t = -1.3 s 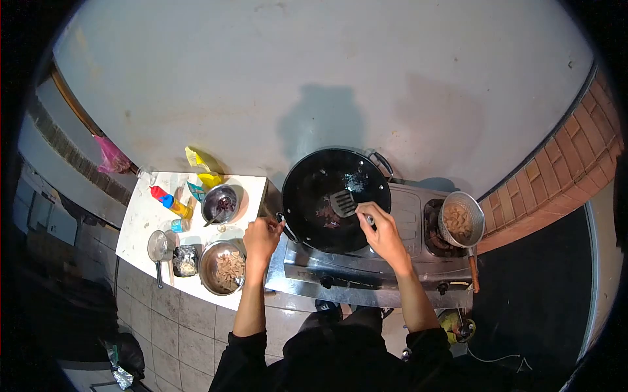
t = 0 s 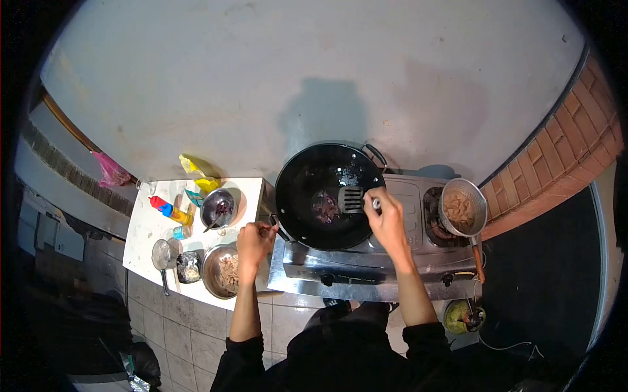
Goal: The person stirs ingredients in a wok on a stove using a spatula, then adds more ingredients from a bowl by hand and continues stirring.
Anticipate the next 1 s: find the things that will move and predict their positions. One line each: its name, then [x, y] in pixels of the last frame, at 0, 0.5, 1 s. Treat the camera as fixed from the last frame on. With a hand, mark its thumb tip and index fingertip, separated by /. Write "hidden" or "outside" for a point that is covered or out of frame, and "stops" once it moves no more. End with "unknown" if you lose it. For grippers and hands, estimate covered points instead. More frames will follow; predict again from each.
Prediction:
black slotted spatula: [359, 201] [358, 203] [344, 203]
right hand: [365, 198]/[370, 196] [361, 174]/[371, 181] [360, 179]/[362, 188]

